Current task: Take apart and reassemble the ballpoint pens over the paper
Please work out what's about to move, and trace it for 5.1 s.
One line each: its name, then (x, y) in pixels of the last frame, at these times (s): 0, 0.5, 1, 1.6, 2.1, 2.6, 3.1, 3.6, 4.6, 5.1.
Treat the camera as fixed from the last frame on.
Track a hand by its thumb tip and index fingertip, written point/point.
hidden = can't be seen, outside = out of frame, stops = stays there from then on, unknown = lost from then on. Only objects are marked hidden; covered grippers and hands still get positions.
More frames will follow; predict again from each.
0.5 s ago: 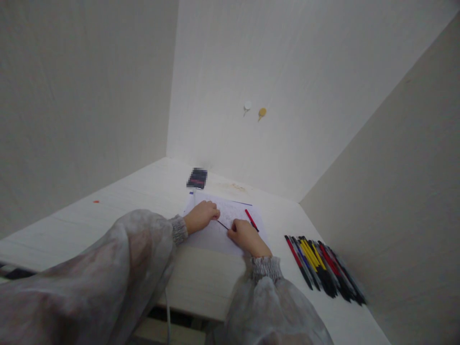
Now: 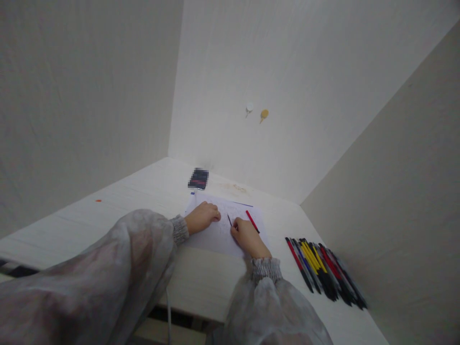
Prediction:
thin ink refill: (231, 223) (233, 226) (233, 226) (233, 226) (233, 226) (233, 226) (230, 221) (232, 224) (222, 216) (223, 216)
small pen spring: hidden hidden (219, 219) (219, 219) (219, 219) (219, 219) hidden hidden (218, 202) (221, 204)
left hand: (218, 218)/(218, 222) (219, 218)/(220, 219) (211, 206)/(210, 203) (210, 209)/(209, 208) (201, 199)/(202, 198) (204, 200)/(204, 199) (222, 218)/(216, 216) (218, 217)/(220, 218) (218, 197)/(219, 200) (222, 200)/(222, 202)
right hand: (233, 228)/(233, 229) (251, 218)/(249, 220) (247, 221)/(245, 222) (254, 227)/(255, 228) unknown

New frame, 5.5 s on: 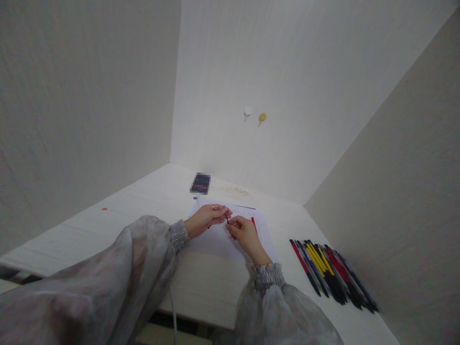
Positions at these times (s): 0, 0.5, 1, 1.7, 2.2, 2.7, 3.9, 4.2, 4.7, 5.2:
red pen barrel: (254, 225) (254, 225) (254, 225) (254, 225) (254, 225) (254, 225) (254, 225) (254, 225) (254, 224) (238, 218)
thin ink refill: (228, 220) (233, 211) (225, 217) (226, 217) (229, 215) (229, 224) (218, 210) (219, 210) (215, 207) (212, 205)
black pen grip section: (209, 227) (211, 221) (216, 203) (216, 203) (221, 206) (217, 230) (207, 230) (206, 230) (208, 227) (206, 225)
left hand: (227, 210)/(230, 213) (218, 218)/(212, 209) (214, 197)/(213, 199) (212, 198)/(213, 198) (217, 202)/(217, 202) (230, 228)/(233, 226) (230, 217)/(227, 221) (230, 221)/(226, 224) (227, 217)/(224, 218) (227, 214)/(223, 212)
right hand: (227, 225)/(228, 225) (233, 219)/(233, 220) (230, 226)/(229, 227) (231, 226)/(229, 226) (235, 221)/(231, 221) (233, 218)/(236, 208) (232, 222)/(230, 222) (229, 224)/(230, 218) (253, 223)/(254, 224) (242, 223)/(240, 223)

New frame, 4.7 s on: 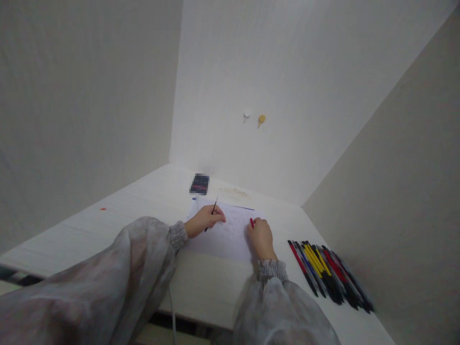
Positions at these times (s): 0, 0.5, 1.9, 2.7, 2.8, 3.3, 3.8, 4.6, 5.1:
red pen barrel: (252, 224) (237, 219) (237, 216) (236, 217) (236, 218) (231, 220) (231, 220) (230, 222) (232, 218)
thin ink refill: (214, 208) (211, 206) (217, 202) (219, 214) (219, 214) (220, 218) hidden hidden hidden
black pen grip section: (207, 228) (206, 226) hidden hidden hidden (216, 218) (215, 216) stops
left hand: (226, 218)/(223, 219) (226, 214)/(222, 213) (217, 203)/(220, 210) (220, 213)/(220, 216) (220, 214)/(221, 217) (218, 220)/(226, 214) (220, 220)/(222, 218) (220, 221)/(221, 219) (219, 217)/(220, 215)
right hand: (251, 224)/(253, 224) (241, 223)/(239, 223) (240, 220)/(239, 219) (240, 221)/(238, 221) (240, 221)/(237, 221) (236, 222)/(234, 222) (236, 222)/(234, 222) (235, 223)/(231, 224) (238, 222)/(237, 213)

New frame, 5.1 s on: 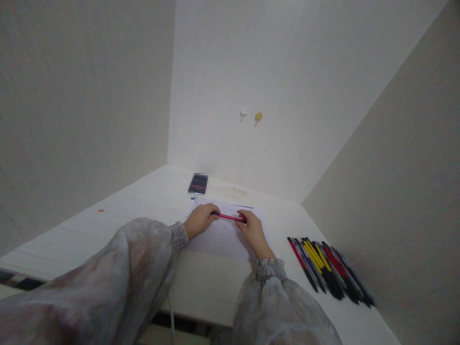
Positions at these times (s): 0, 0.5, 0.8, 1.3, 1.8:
right hand: (238, 221)/(237, 212) (242, 216)/(236, 215) (239, 219)/(238, 214) (239, 217)/(240, 211) (243, 213)/(239, 218)

